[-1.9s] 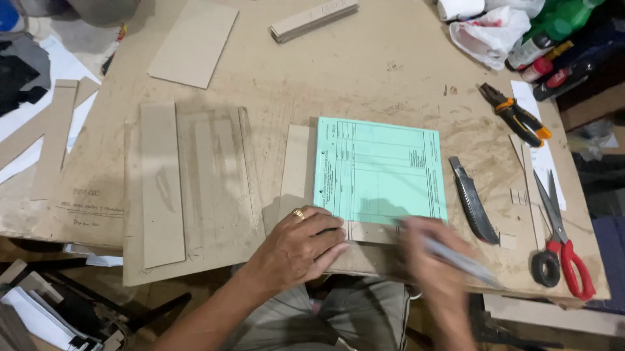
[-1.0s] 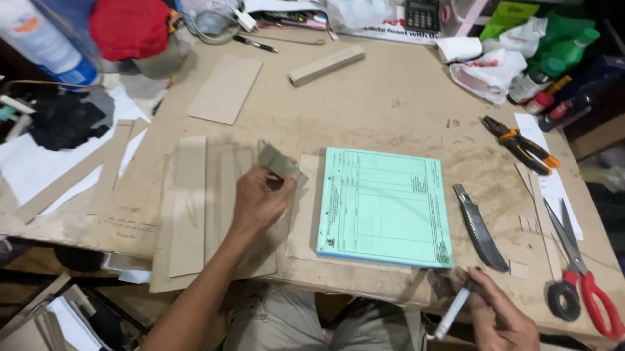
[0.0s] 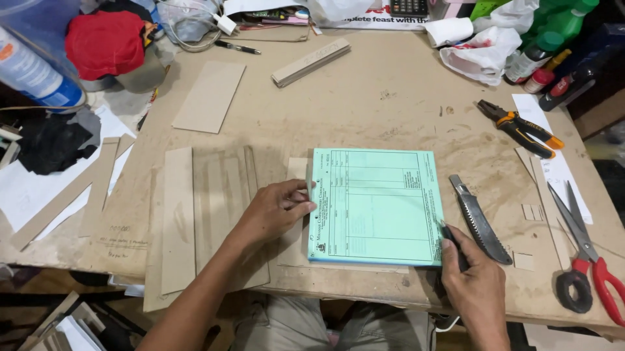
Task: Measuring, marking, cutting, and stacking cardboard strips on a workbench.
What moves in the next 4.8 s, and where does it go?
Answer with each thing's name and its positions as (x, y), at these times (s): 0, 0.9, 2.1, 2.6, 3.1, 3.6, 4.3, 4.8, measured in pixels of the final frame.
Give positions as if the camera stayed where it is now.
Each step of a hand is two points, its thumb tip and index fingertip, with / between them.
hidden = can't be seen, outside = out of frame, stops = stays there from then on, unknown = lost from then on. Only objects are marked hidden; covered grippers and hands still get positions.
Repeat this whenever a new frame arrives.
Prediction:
small cardboard strip with black marks: (310, 185) (308, 183) (308, 183) (310, 184) (310, 185) (311, 189) (310, 200) (312, 192)
gray marker with black cap: (452, 244) (339, 195) (336, 195) (333, 194) (335, 198) (332, 205) (515, 223) (515, 223)
left hand: (314, 204)/(317, 184) (315, 208)/(315, 186) (308, 204)/(313, 187) (308, 203)/(313, 187) (309, 203)/(315, 186) (310, 203)/(314, 185) (310, 230)/(333, 216) (297, 220)/(327, 210)
right hand: (446, 246)/(447, 228) (345, 202)/(330, 194) (344, 202)/(331, 196) (342, 202)/(326, 194) (343, 203)/(326, 198) (344, 212)/(328, 209) (413, 191)/(430, 164) (71, 331)/(135, 207)

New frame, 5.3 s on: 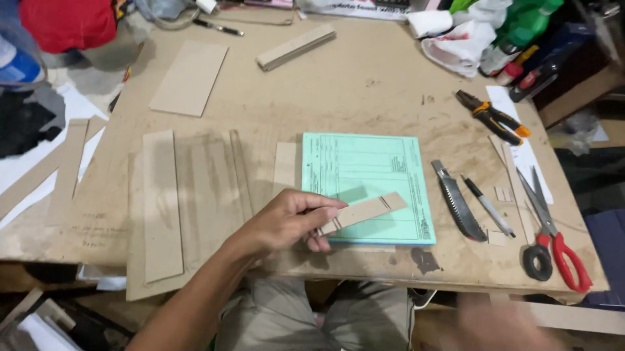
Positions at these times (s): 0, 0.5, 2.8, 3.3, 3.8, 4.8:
green pad of printed forms: (366, 185) (363, 184) hidden outside outside outside
small cardboard strip with black marks: (361, 212) (357, 229) hidden hidden hidden hidden
left hand: (332, 213)/(343, 210) (346, 222)/(357, 220) (370, 249)/(376, 213) (370, 242)/(371, 218) (369, 243)/(372, 222) (366, 246)/(366, 222)
right hand: (405, 272)/(416, 212) (372, 239)/(366, 191) outside outside outside outside

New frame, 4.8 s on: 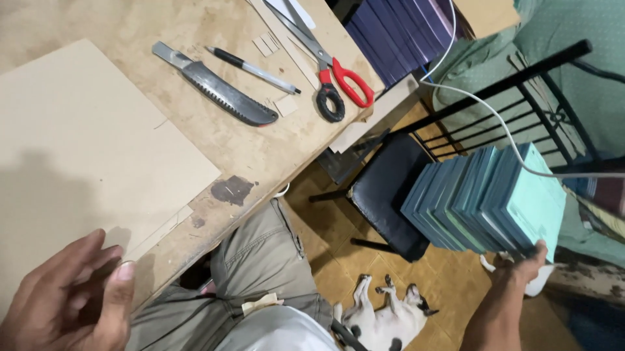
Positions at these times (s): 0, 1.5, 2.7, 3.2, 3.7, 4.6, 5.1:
small cardboard strip with black marks: hidden (109, 171) (184, 121) (181, 123) stops
long wide cardboard strip: hidden outside outside outside outside (38, 165) (24, 162)
large glue-stained cardboard sheet: outside outside outside outside (32, 234) outside outside
left hand: (128, 266)/(98, 236) outside outside outside outside (29, 280)/outside (10, 291)/outside
right hand: (538, 240)/(518, 244) (126, 178)/(92, 147) (168, 131)/(183, 118) (185, 139)/(181, 106) (180, 142)/(176, 112) (185, 148)/(178, 112) (186, 144)/(175, 107)

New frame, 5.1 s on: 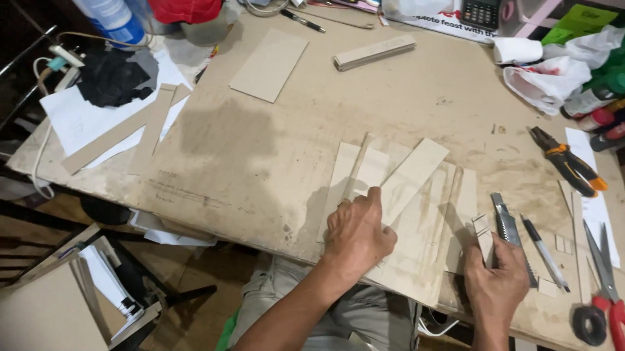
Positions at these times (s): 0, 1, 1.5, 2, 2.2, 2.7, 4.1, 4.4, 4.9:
small cardboard strip with black marks: (484, 240) (482, 240) (372, 236) (410, 240) (432, 243) (416, 228) (407, 244) stops
long wide cardboard strip: (402, 190) (368, 180) (372, 184) (406, 201) (417, 202) (389, 193) (344, 185) stops
left hand: (381, 229)/(373, 201) (346, 202)/(347, 194) (345, 209)/(344, 213) (374, 219)/(377, 225) (387, 220)/(392, 223) (368, 213)/(374, 213) (334, 233)/(334, 213) (334, 239)/(334, 215) (336, 242)/(335, 217)
right hand: (478, 248)/(490, 230) (475, 249)/(488, 233) (378, 244)/(374, 219) (398, 244)/(400, 224) (415, 245)/(414, 231) (409, 239)/(417, 217) (414, 254)/(409, 239) stops

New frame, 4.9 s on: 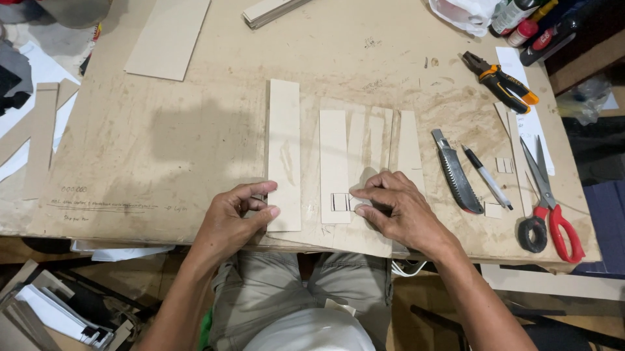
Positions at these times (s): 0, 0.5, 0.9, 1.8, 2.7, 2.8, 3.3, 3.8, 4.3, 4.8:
long wide cardboard strip: (284, 155) (288, 154) (309, 152) (313, 151) stops
left hand: (275, 218)/(272, 192) (277, 216)/(274, 189) (301, 210)/(302, 182) (320, 226)/(320, 206) (324, 225)/(323, 209) stops

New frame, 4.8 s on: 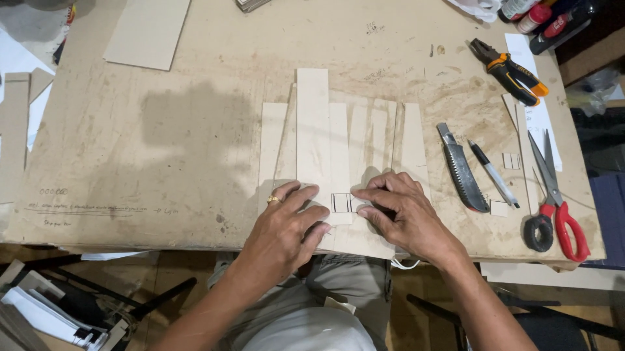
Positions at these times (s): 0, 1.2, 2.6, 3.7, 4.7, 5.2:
small cardboard strip with black marks: (352, 203) (366, 131) (347, 111) stops
left hand: (326, 228)/(328, 216) (321, 214)/(332, 176) (324, 212)/(331, 164) (325, 217)/(331, 152) stops
right hand: (361, 213)/(353, 197) (374, 142)/(367, 125) (355, 118)/(348, 106) stops

